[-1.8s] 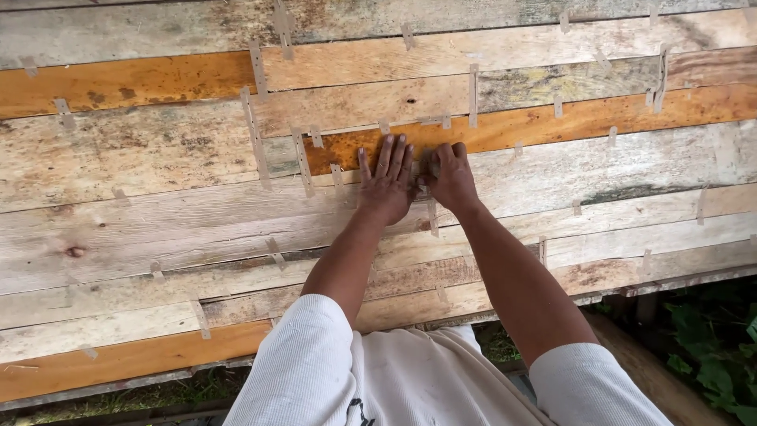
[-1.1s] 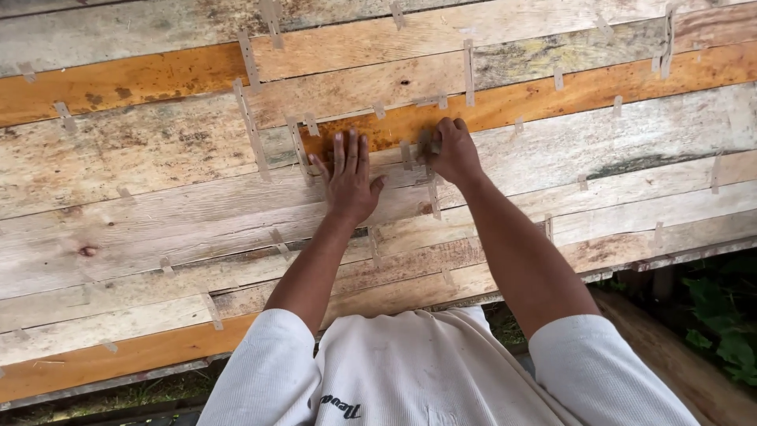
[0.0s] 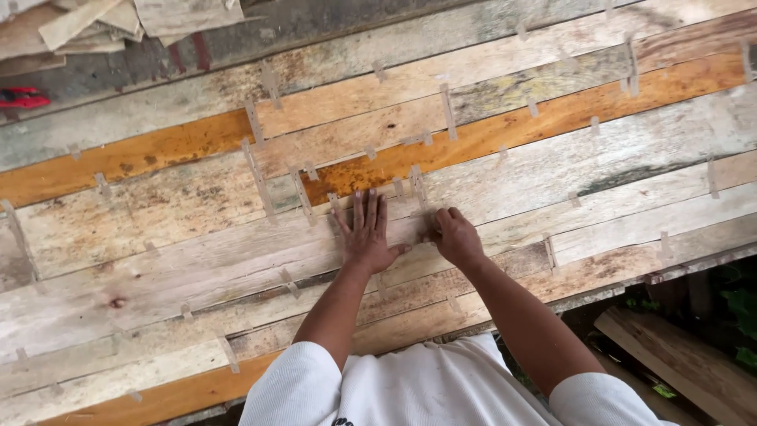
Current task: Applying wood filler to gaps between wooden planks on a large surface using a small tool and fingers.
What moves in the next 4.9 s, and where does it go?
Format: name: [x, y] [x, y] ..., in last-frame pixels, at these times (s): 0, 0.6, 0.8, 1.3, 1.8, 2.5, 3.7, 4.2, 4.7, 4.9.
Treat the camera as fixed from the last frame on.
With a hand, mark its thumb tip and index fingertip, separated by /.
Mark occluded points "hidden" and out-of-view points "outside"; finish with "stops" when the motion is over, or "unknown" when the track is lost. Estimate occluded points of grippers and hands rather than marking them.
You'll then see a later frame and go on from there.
left hand: [410, 244]/[384, 196] [414, 248]/[386, 197] [415, 249]/[385, 196] [417, 247]/[385, 198] [415, 270]/[379, 233] [401, 277]/[362, 243] [364, 298]/[344, 271] [364, 296]/[340, 267] [368, 296]/[341, 264] [361, 301]/[337, 269]
right hand: [430, 239]/[440, 225] [423, 239]/[438, 225] [422, 239]/[437, 226] [423, 235]/[436, 224] [464, 239]/[468, 213] [471, 247]/[488, 210] [441, 283]/[445, 243] [382, 289]/[375, 250] [379, 288]/[374, 251] [385, 284]/[376, 250]

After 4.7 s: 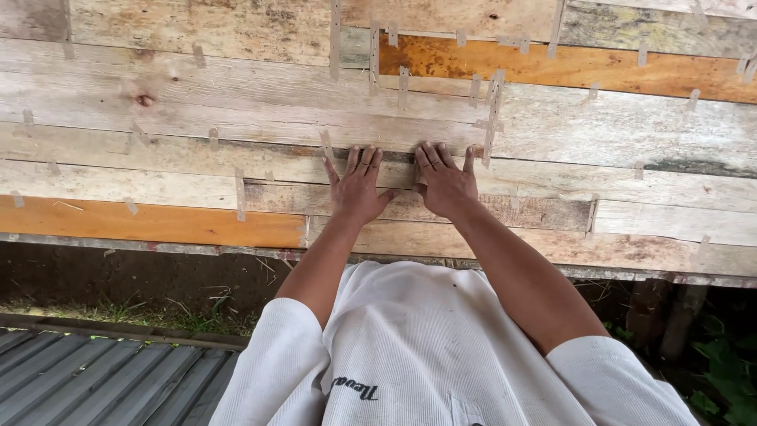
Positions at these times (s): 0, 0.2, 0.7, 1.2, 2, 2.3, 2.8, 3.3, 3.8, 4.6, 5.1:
left hand: [396, 190]/[380, 149] [388, 192]/[375, 152] [377, 190]/[364, 146] [379, 186]/[365, 145] [356, 193]/[347, 153] [357, 195]/[348, 153] [358, 195]/[347, 153] [357, 195]/[345, 152] [359, 194]/[344, 152] [298, 188]/[294, 146] [221, 133]/[204, 90]
right hand: [409, 186]/[417, 149] [417, 184]/[419, 149] [413, 195]/[415, 158] [402, 194]/[403, 161] [366, 193]/[365, 158] [364, 185]/[366, 156] [397, 184]/[402, 158] [397, 189]/[403, 155] [413, 197]/[412, 158] [357, 174]/[369, 153] [372, 148]/[387, 144]

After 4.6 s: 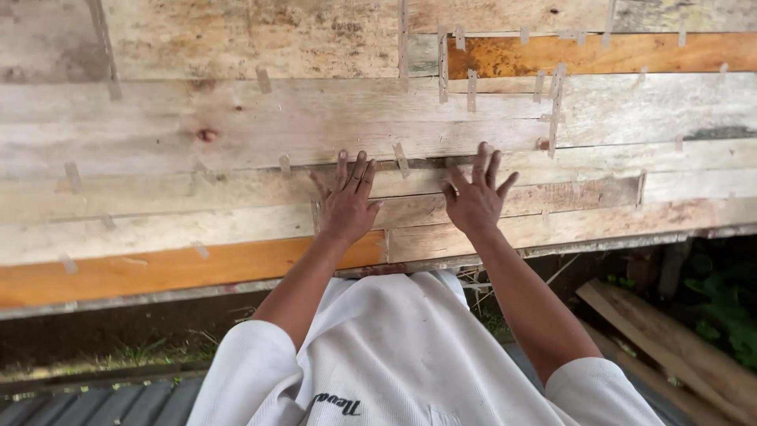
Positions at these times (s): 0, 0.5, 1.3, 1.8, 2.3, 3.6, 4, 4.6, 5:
red utility knife: hidden hidden outside outside [464, 198] [436, 192] [441, 184] [437, 186] [434, 198]
left hand: [379, 203]/[373, 161] [304, 159]/[281, 116] outside [227, 31]/outside [413, 199]/[418, 165] [428, 187]/[432, 190] [441, 188]/[435, 189] [435, 190]/[431, 190] [422, 189]/[418, 189]
right hand: [442, 182]/[448, 159] [455, 154]/[463, 147] outside [314, 7]/outside [450, 187]/[462, 187] [439, 213]/[445, 182] [444, 205]/[451, 203] [444, 212]/[448, 209] [449, 212]/[456, 203]

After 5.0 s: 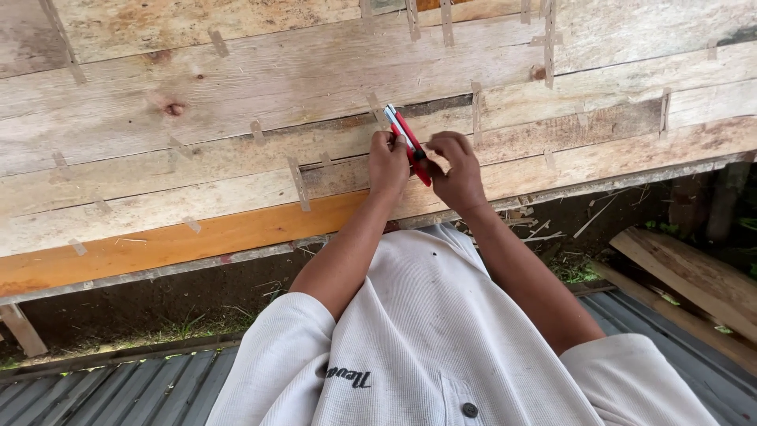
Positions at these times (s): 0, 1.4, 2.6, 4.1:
red utility knife: [408, 144] [411, 133] [434, 113] [401, 131]
left hand: [397, 137]/[395, 138] [380, 133]/[368, 118] [364, 145]/[351, 120] [386, 133]/[385, 98]
right hand: [424, 157]/[428, 145] [420, 163]/[420, 138] [432, 132]/[441, 103] [402, 159]/[408, 123]

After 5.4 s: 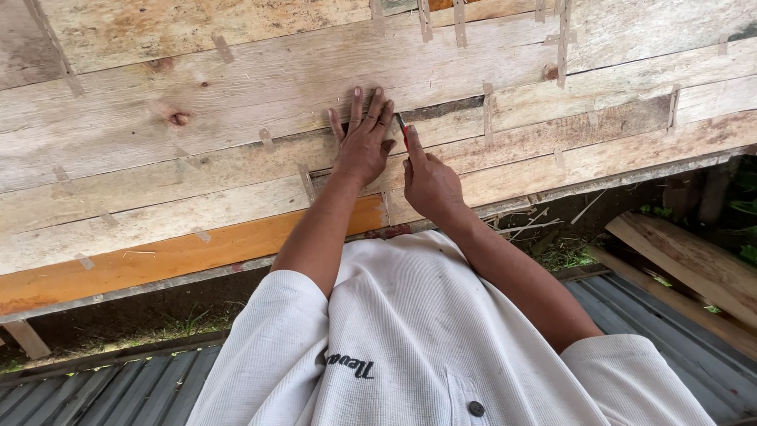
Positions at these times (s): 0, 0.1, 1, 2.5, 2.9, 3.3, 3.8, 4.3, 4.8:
right hand: [406, 163]/[410, 126] [407, 164]/[409, 125] [410, 165]/[409, 128] [424, 179]/[409, 134] [424, 182]/[409, 136] [419, 172]/[412, 133] [418, 159]/[415, 121] [411, 156]/[410, 119] [416, 161]/[409, 123]

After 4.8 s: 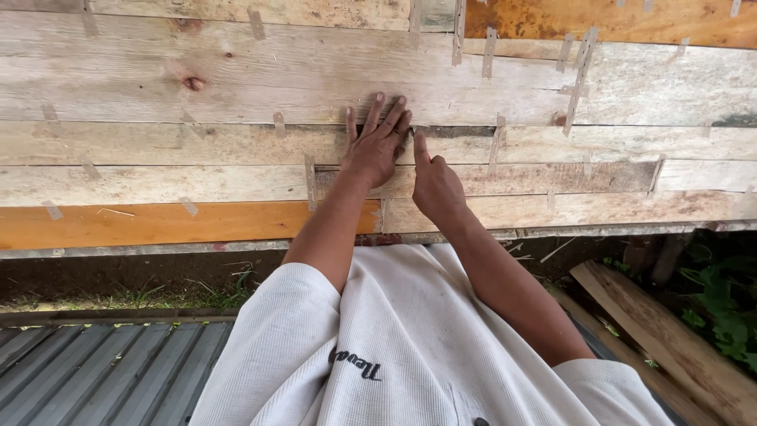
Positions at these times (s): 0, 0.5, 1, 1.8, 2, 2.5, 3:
red utility knife: [415, 137] [417, 142] [417, 143] [432, 136] [432, 135] [438, 133] [449, 133]
right hand: [422, 173]/[422, 135] [429, 185]/[423, 141] [433, 186]/[424, 142] [461, 151]/[448, 128] [464, 147]/[449, 127] [473, 145]/[453, 126] [482, 143]/[466, 127]

